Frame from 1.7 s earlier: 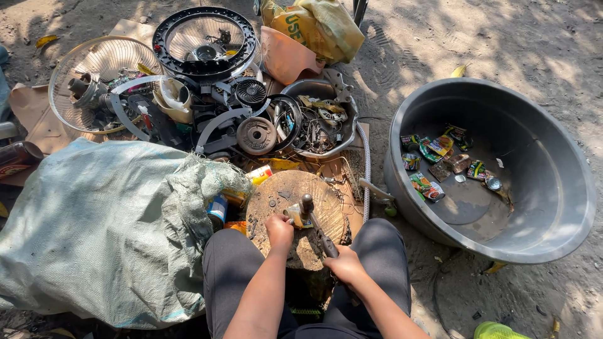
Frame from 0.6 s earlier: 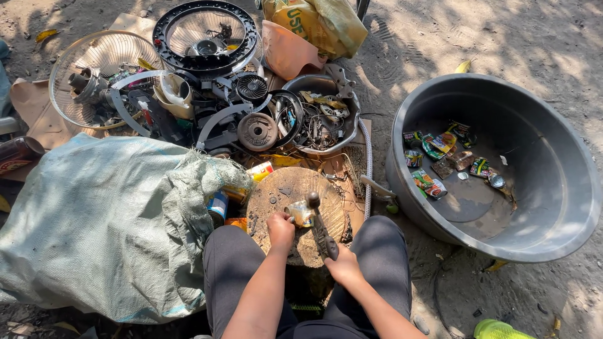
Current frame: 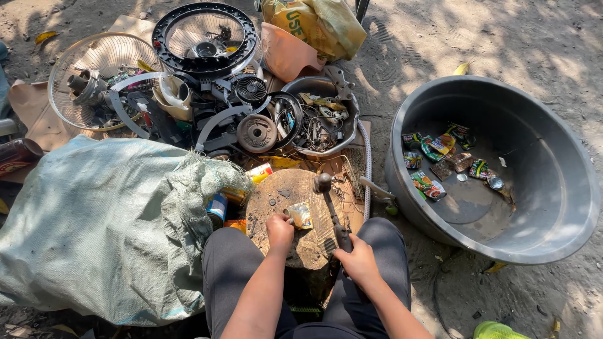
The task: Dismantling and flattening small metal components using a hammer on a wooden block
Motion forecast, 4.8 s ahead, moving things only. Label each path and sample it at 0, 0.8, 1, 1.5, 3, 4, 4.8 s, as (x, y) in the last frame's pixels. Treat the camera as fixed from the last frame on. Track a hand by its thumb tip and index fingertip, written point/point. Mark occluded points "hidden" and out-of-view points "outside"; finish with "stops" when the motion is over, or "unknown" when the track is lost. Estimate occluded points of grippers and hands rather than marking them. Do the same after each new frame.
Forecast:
ball-peen hammer: (339, 230) (329, 245) (330, 255) (340, 237) (344, 237) (337, 234) (339, 242)
left hand: (288, 224)/(289, 223) (287, 222)/(289, 222) (287, 222)/(288, 221) (287, 223)/(287, 221) (299, 212)/(294, 215) (294, 216)/(294, 219) (296, 213)/(292, 203)
right hand: (338, 252)/(340, 251) (333, 268)/(334, 268) (335, 276)/(336, 276) (341, 256)/(344, 257) (341, 257)/(345, 256) (334, 255)/(335, 254) (338, 261)/(338, 257)

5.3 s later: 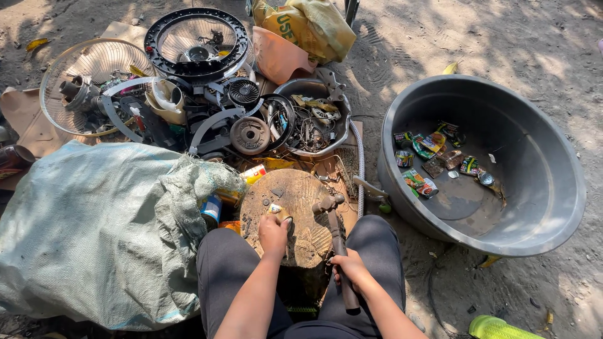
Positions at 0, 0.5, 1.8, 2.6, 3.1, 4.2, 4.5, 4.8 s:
ball-peen hammer: (339, 246) (338, 245) (328, 242) (328, 241) (328, 247) (332, 250) (338, 244) (331, 234)
small dented tin can: (279, 213) (293, 216) stops
left hand: (286, 221)/(280, 228) (282, 225)/(285, 221) (282, 242)/(286, 229) (277, 245)/(286, 230) (275, 248)/(281, 230) (282, 252)/(291, 227) stops
right hand: (334, 259)/(335, 260) (334, 263)/(331, 253) (330, 259)/(331, 249) (327, 259)/(330, 252) (331, 269)/(331, 258) (331, 269)/(331, 266) (336, 266)/(336, 262) (331, 255)/(330, 247)

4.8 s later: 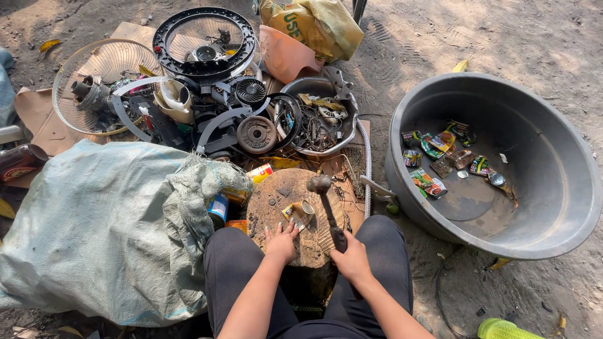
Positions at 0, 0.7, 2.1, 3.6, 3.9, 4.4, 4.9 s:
ball-peen hammer: (335, 231) (329, 236) (327, 244) (339, 236) (340, 236) (341, 235) (338, 241)
left hand: (283, 248)/(296, 228) (282, 250)/(297, 227) (281, 252)/(295, 226) (301, 220)/(291, 219) (300, 209)/(291, 212) (288, 221)/(286, 215) (285, 231)/(278, 212)
right hand: (336, 251)/(335, 243) (333, 258)/(329, 247) (332, 267)/(334, 264) (337, 256)/(338, 253) (337, 255)/(338, 252) (339, 254)/(339, 253) (339, 263)/(340, 260)

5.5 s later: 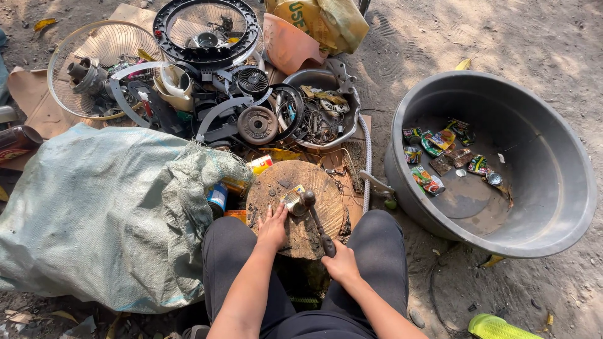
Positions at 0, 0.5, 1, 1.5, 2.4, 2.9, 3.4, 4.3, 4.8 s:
ball-peen hammer: (324, 238) (326, 236) (335, 236) (343, 237) (343, 238) (340, 237) (334, 214) (332, 232) (344, 227)
small dented tin can: (295, 201) (296, 202) (296, 198) (300, 202) (303, 206) (304, 205) (307, 206) stops
left hand: (275, 235)/(285, 208) (279, 227)/(287, 211) (278, 228)/(286, 208) (298, 235)/(311, 225) (287, 240)/(293, 215) (290, 247)/(296, 218) stops
right hand: (328, 259)/(329, 257) (329, 254)/(328, 247) (335, 255)/(337, 254) (338, 258)/(339, 254) (339, 258)/(339, 255) (338, 256)/(339, 253) (331, 237)/(334, 234) (333, 254)/(332, 251) (343, 250)/(343, 246)

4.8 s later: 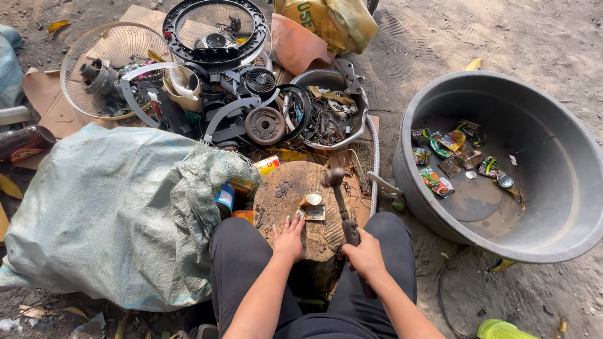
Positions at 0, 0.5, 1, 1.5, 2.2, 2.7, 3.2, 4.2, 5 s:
ball-peen hammer: (349, 226) (335, 240) (344, 229) (344, 230) (340, 229) (333, 230) (341, 224) (333, 234) (329, 235)
right hand: (348, 249)/(347, 246) (337, 262)/(337, 257) (343, 251)/(341, 244) (346, 254)/(345, 251) (343, 252)/(345, 250) (336, 249)/(336, 245) (343, 246)/(343, 244) (334, 254)/(336, 253) (334, 256)/(335, 253)

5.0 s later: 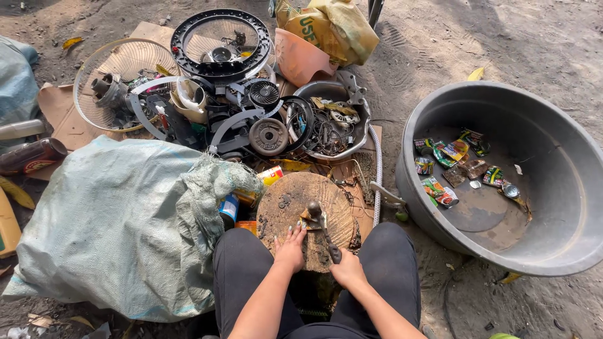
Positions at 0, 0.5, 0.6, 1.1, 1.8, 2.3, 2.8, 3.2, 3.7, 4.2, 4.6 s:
ball-peen hammer: (331, 247) (339, 232) (336, 237) (338, 236) (342, 233) (330, 245) (356, 236) (354, 235) stops
left hand: (290, 258)/(303, 229) (291, 259)/(303, 229) (291, 258)/(303, 229) (293, 261)/(302, 229) (293, 262)/(303, 229) (293, 260)/(304, 229) (296, 261)/(303, 228) (294, 233)/(305, 220) (301, 229)/(307, 214) (293, 232)/(300, 220) (300, 216)/(297, 212)
right hand: (335, 267)/(337, 265) (340, 255)/(341, 252) (338, 260)/(339, 257) (340, 260)/(342, 259) (342, 257)/(343, 254) (336, 267)/(336, 263) (357, 256)/(358, 254) (354, 254)/(355, 254) stops

